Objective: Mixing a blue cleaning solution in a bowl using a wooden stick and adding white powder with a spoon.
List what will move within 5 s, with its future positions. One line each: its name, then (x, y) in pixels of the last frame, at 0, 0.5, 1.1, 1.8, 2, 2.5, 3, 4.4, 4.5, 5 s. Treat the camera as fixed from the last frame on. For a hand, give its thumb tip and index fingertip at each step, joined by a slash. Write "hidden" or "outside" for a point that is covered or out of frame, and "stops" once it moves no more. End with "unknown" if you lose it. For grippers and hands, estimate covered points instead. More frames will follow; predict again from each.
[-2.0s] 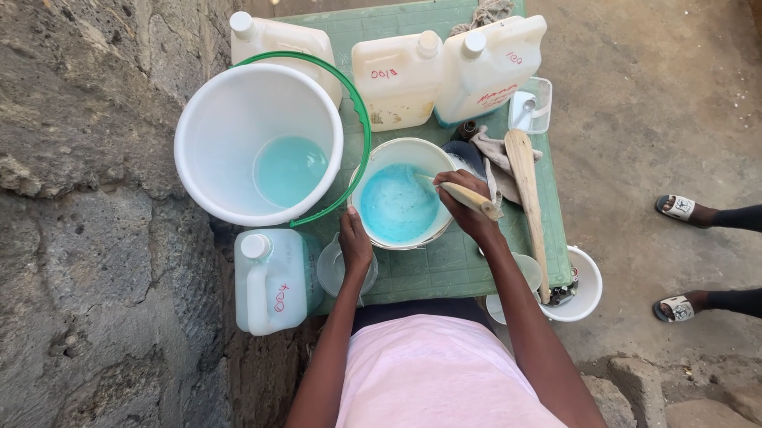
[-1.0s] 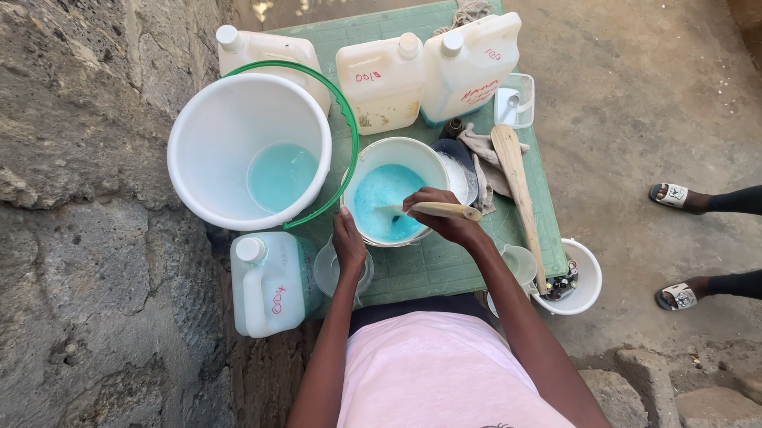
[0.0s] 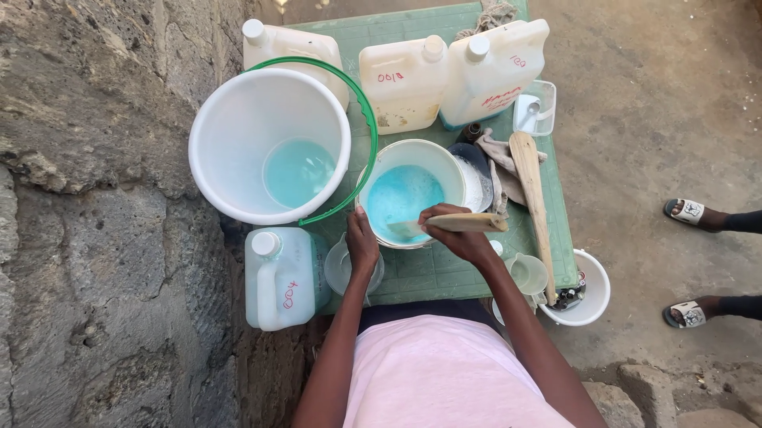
wooden stirring stick: (449, 222) (435, 207) (455, 225) (446, 239) (433, 246) (425, 251) (430, 252) (418, 246) (425, 242) (413, 235)
right hand: (426, 229)/(419, 222) (419, 202)/(409, 199) (437, 222)/(428, 210) (433, 232)/(424, 218) (423, 242)/(410, 231) (407, 244)/(400, 239) (415, 245)/(406, 239) (411, 244)/(401, 239) (418, 241)/(407, 231) (403, 235)/(395, 231)

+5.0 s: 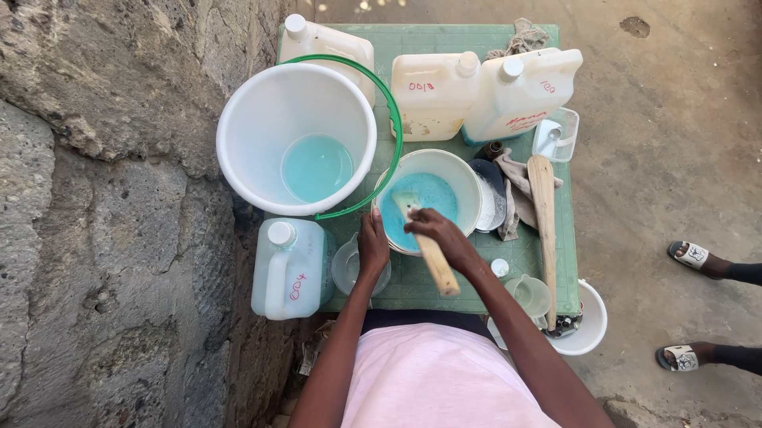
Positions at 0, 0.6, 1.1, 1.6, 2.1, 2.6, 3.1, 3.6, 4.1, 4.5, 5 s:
wooden stirring stick: (426, 244) (467, 210) (442, 220) (473, 215) (461, 242) (462, 212) (474, 224) (455, 223) (468, 213) (468, 230) (450, 220)
right hand: (417, 242)/(409, 237) (449, 219)/(445, 209) (424, 215)/(417, 214) (456, 210)/(451, 206) (438, 240)/(432, 237) (445, 205)/(435, 202) (452, 222)/(447, 215) (435, 223)/(428, 217) (451, 206)/(444, 201) (443, 234)/(438, 226) (431, 213)/(422, 210)

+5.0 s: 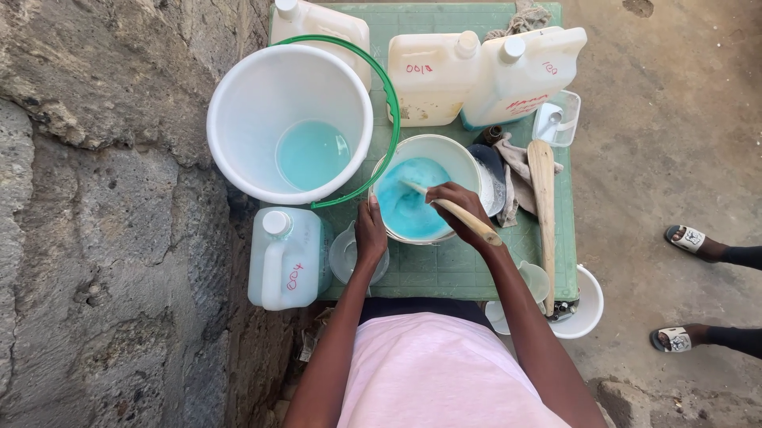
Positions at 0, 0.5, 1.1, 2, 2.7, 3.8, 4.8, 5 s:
wooden stirring stick: (451, 208) (472, 205) (438, 213) (456, 187) (449, 217) (460, 217) (470, 211) (447, 215)
right hand: (432, 201)/(422, 199) (456, 204)/(448, 196) (420, 209)/(411, 207) (435, 180)/(431, 175) (427, 219)/(420, 215) (434, 223)/(426, 216) (445, 213)/(442, 205) (423, 214)/(415, 211)

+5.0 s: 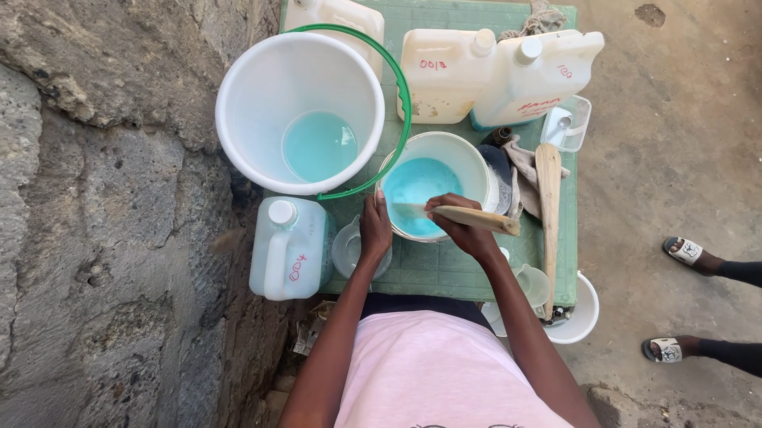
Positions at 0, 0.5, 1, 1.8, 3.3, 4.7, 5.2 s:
wooden stirring stick: (456, 214) (475, 191) (477, 207) (477, 187) (472, 196) (455, 207) (487, 195)
right hand: (432, 211)/(424, 207) (456, 185)/(450, 180) (447, 216)/(443, 205) (456, 185)/(451, 177) (449, 210)/(443, 202) (430, 205)/(426, 200) (464, 188)/(462, 184)

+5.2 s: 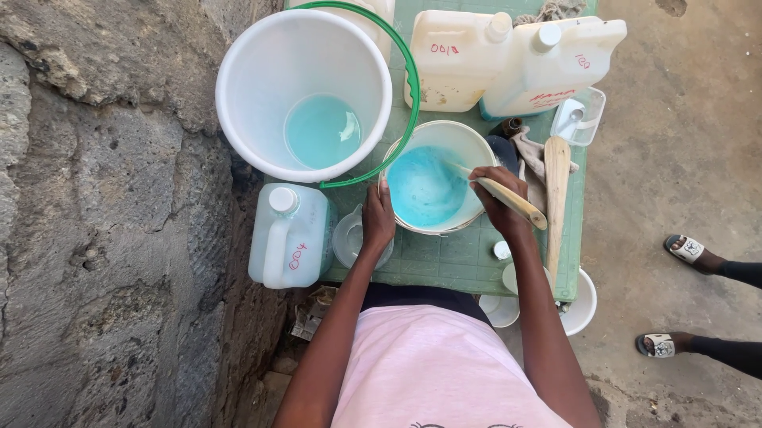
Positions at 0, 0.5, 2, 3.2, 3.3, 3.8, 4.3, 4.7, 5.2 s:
wooden stirring stick: (495, 190) (474, 225) (460, 208) (459, 217) (456, 221) (480, 193) (488, 208) (440, 225) (469, 195)
right hand: (472, 182)/(470, 178) (445, 224)/(441, 220) (438, 209)/(429, 204) (437, 215)/(431, 211) (433, 215)/(425, 213) (461, 186)/(453, 180) (464, 210)/(459, 204) (425, 215)/(412, 212) (456, 186)/(447, 181)

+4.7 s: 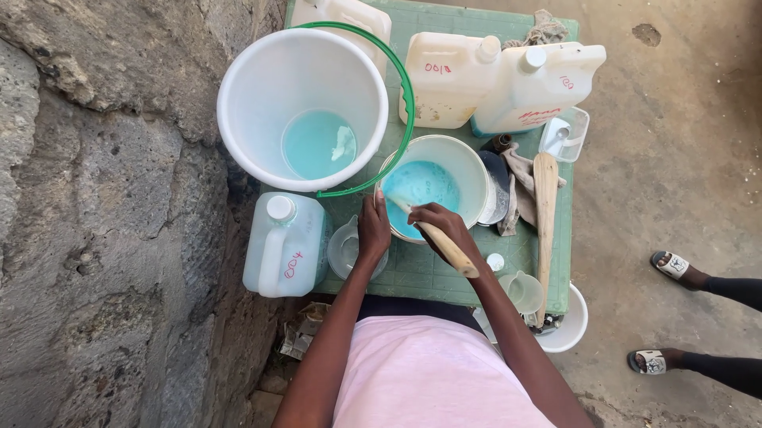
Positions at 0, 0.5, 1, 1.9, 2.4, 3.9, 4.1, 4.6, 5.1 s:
wooden stirring stick: (433, 233) (461, 204) (445, 236) (479, 215) (475, 223) (455, 231) (441, 219) (474, 202) (459, 233)
right hand: (418, 223)/(406, 220) (448, 196)/(440, 191) (426, 229)/(417, 228) (448, 214)/(449, 208) (451, 232)/(446, 222) (431, 229)/(425, 223) (421, 215)/(410, 209) (454, 196)/(448, 188) (436, 231)/(431, 225)

